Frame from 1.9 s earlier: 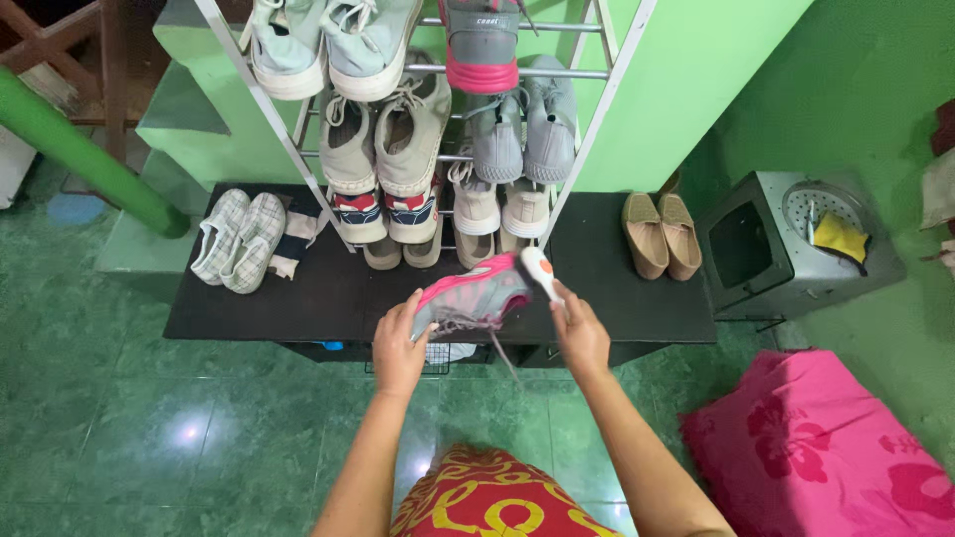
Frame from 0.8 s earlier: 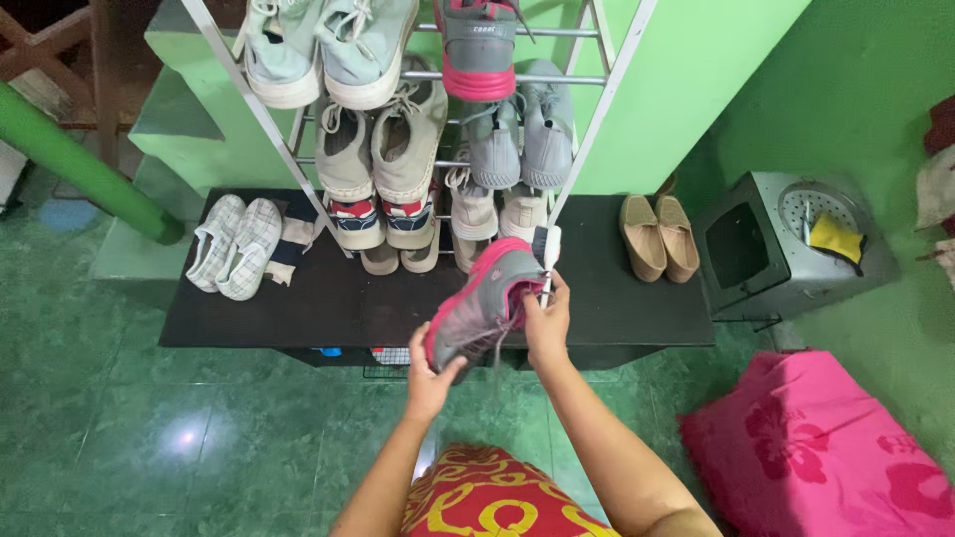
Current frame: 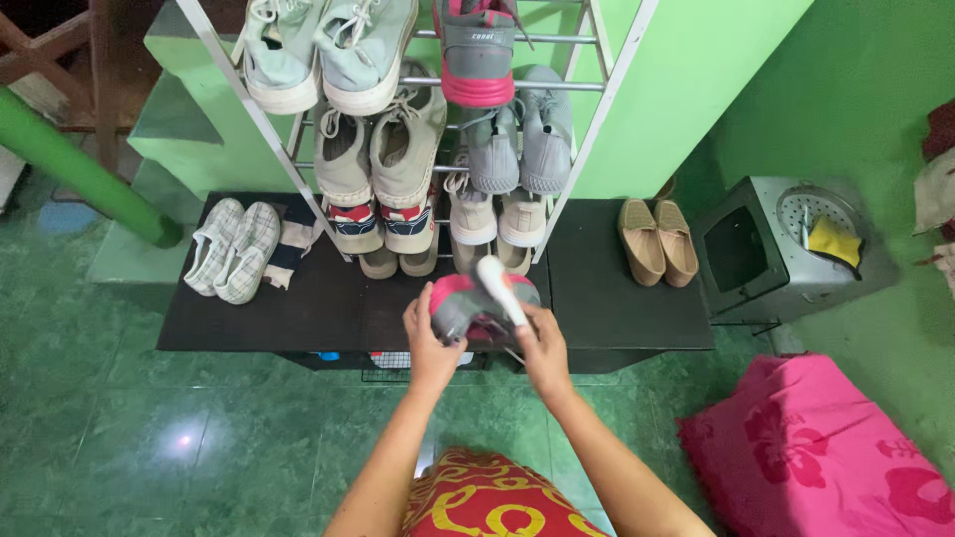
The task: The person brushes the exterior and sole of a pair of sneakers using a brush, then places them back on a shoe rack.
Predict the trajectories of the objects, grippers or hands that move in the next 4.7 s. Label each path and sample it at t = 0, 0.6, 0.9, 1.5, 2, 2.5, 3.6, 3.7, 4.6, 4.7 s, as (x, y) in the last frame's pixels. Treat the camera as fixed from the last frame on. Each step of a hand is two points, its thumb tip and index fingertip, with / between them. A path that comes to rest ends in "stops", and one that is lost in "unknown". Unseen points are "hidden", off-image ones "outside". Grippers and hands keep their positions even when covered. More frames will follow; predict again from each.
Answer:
grey and pink sneaker: (477, 306) (445, 302) (455, 295) (456, 299) (467, 307) (468, 309) (473, 316) (473, 317) (504, 336) (508, 331)
white shoe brush: (503, 294) (539, 282) (488, 291) (529, 279) (529, 281) (542, 285) (562, 288) (534, 293) (588, 326) (588, 320)
left hand: (463, 338)/(428, 284) (431, 334)/(380, 296) (427, 324)/(381, 299) (414, 319)/(397, 323) (420, 323)/(437, 334) (424, 320)/(444, 336) (457, 347)/(422, 306) (457, 347)/(423, 305) (472, 338)/(459, 339) (478, 336)/(461, 337)
right hand: (506, 331)/(514, 303) (537, 309)/(542, 287) (502, 326)/(502, 297) (529, 315)/(530, 289) (543, 315)/(547, 290) (547, 320)/(552, 295) (566, 317)/(571, 296) (543, 326)/(546, 303) (585, 333)/(583, 327) (586, 328)/(585, 321)

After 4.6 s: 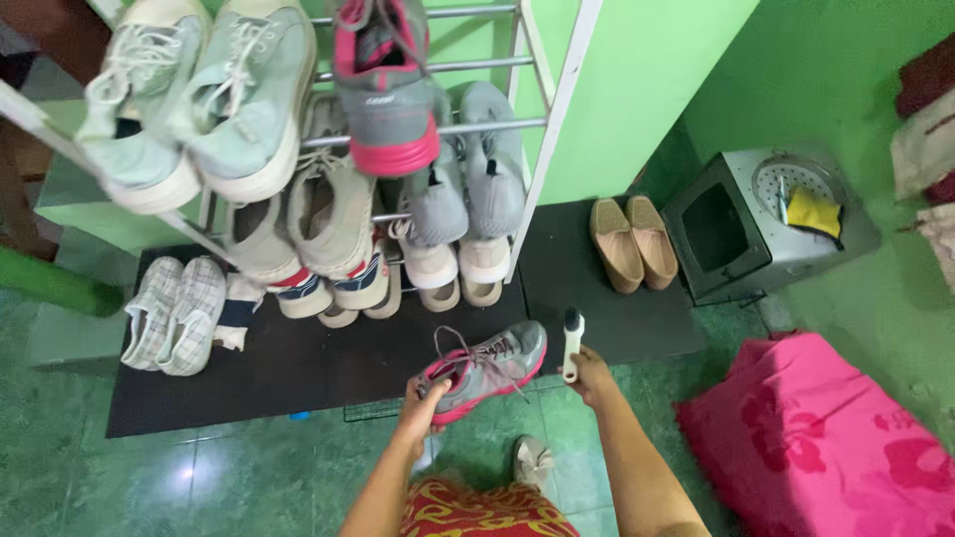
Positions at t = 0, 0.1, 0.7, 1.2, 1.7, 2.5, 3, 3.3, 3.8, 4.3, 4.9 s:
grey and pink sneaker: (482, 371) (486, 365) (502, 354) (499, 340) (505, 343) (548, 292) (492, 108) (474, 61) (460, 60) (469, 66) (465, 79)
white shoe brush: (571, 343) (571, 336) (562, 321) stops
left hand: (446, 382)/(434, 379) (453, 378)/(437, 375) (477, 372)/(458, 373) (484, 365)/(456, 363) (500, 389)/(470, 371) (482, 335)/(471, 308) (431, 178)/(336, 84) (430, 162)/(344, 40) (427, 160)/(358, 61) (431, 166)/(341, 91) (424, 351)/(397, 303)
right hand: (569, 352)/(567, 342) (570, 344)/(568, 335) (564, 331)/(571, 321) (517, 371)/(515, 352) (493, 421)/(502, 382) (554, 445)/(610, 399) (488, 246)/(539, 166) (462, 167)/(503, 86) (446, 150)/(476, 54) (444, 158)/(523, 64) (423, 360)/(409, 309)

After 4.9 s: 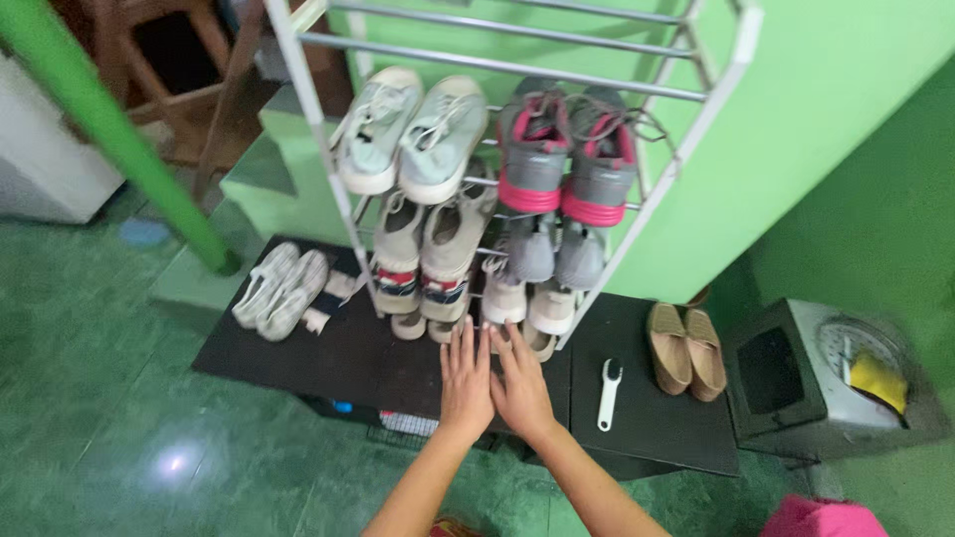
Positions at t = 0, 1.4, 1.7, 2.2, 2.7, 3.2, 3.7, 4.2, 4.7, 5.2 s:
white plaid slip-on shoe: (294, 294) (294, 294) (294, 294) (287, 301) (303, 346) (394, 407) (462, 427) (480, 420) (483, 423) (505, 413)
left hand: (490, 372)/(484, 323) (271, 405)/(254, 360) (274, 388)/(260, 351) (277, 361)/(274, 349) (300, 386)/(309, 359) (391, 437)/(393, 403) (442, 435)/(454, 409) (464, 422)/(473, 407) (464, 426)/(470, 408) (474, 430)/(484, 402)
right hand: (490, 376)/(496, 328) (284, 368)/(288, 344) (276, 364)/(275, 339) (280, 355)/(276, 338) (267, 423)/(264, 404) (334, 467)/(332, 448) (415, 500)/(425, 475) (456, 467)/(460, 453) (572, 430)/(593, 423) (595, 430)/(615, 423)

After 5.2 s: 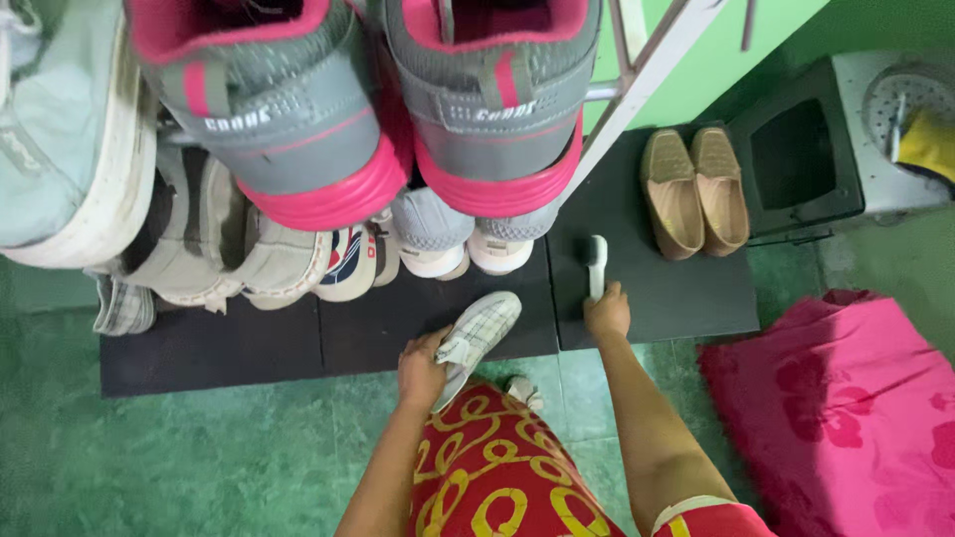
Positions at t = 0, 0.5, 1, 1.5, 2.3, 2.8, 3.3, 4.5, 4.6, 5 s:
white shoe brush: (595, 268) (467, 352) (488, 344) (500, 351) (490, 392) (510, 373) (499, 352) (434, 417) (489, 375) (522, 355)
white plaid slip-on shoe: (473, 343) (453, 337) (431, 359) (417, 369) (450, 417) (447, 421) (431, 391) (414, 417) (416, 422) (417, 411)
left hand: (447, 357)/(449, 325) (435, 345)/(437, 326) (414, 346)/(415, 331) (398, 355)/(402, 337) (434, 402)/(442, 385) (427, 411)/(434, 391) (404, 383)/(403, 358) (398, 405)/(401, 385) (399, 413)/(398, 393) (386, 406)/(388, 380)
right hand: (585, 299)/(607, 284) (484, 374)/(482, 344) (490, 368)/(493, 338) (517, 373)/(526, 347) (523, 400)/(528, 369) (516, 395)/(516, 366) (514, 373)/(519, 343) (462, 435)/(452, 405) (493, 394)/(497, 362) (521, 375)/(536, 349)

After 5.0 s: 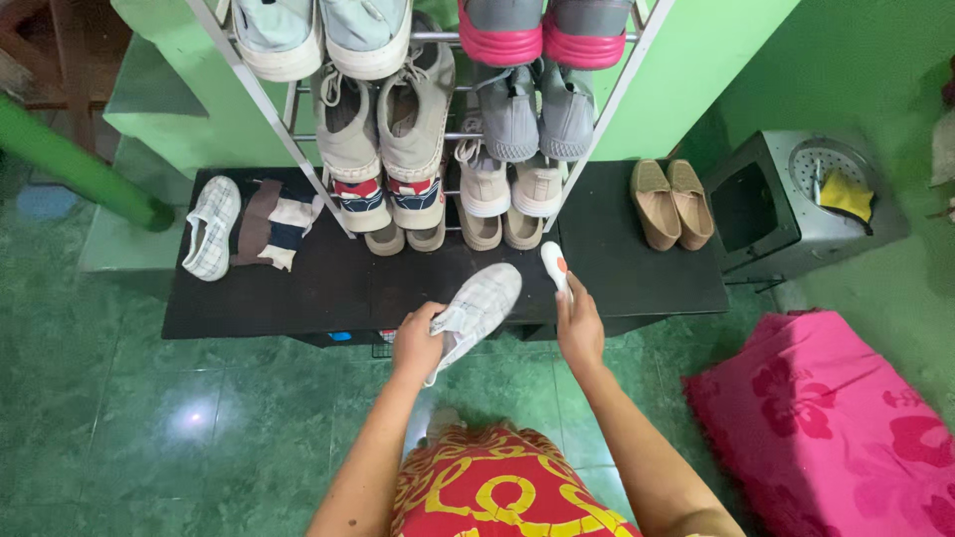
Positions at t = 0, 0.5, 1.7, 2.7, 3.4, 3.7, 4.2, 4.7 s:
white shoe brush: (558, 272) (495, 292) (453, 317) (514, 279) (562, 267) (554, 262) (484, 282) (480, 294)
white plaid slip-on shoe: (473, 316) (476, 316) (483, 292) (471, 293) (479, 299) (482, 309) (516, 305) (486, 293)
left hand: (438, 330)/(442, 308) (466, 332)/(453, 313) (438, 324)/(431, 305) (429, 311)/(427, 299) (429, 317)/(430, 305) (433, 331)/(433, 319) (497, 332)/(473, 287) (446, 312)/(439, 287)
right hand: (554, 297)/(566, 275) (476, 341)/(508, 301) (471, 347)/(466, 315) (521, 309)/(527, 280) (536, 296)/(564, 273) (534, 297)/(554, 268) (496, 313)/(499, 282) (492, 325)/(496, 296)

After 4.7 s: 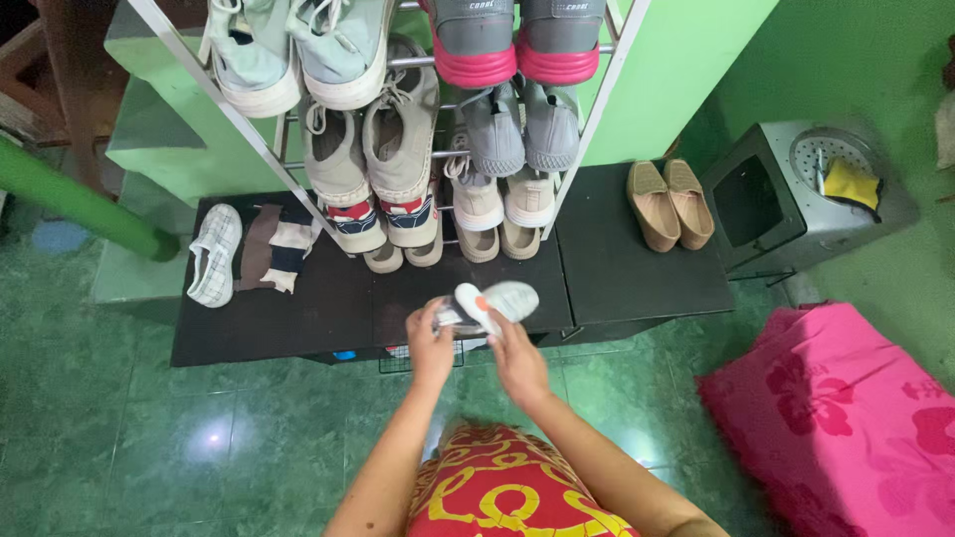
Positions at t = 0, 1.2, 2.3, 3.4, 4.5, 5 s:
white shoe brush: (479, 309) (468, 328) (514, 286) (532, 300) (490, 301) (502, 294)
white plaid slip-on shoe: (486, 307) (467, 316) (473, 308) (492, 319) (474, 328) (475, 314)
left hand: (447, 327)/(439, 303) (407, 317)/(416, 314) (426, 316)/(432, 296) (470, 348)/(463, 328) (446, 318)/(411, 294) (432, 320)/(438, 317)
right hand: (492, 340)/(496, 310) (502, 344)/(499, 319) (526, 316)/(531, 291) (495, 332)/(531, 305) (506, 325)/(502, 299) (515, 318)/(517, 288)

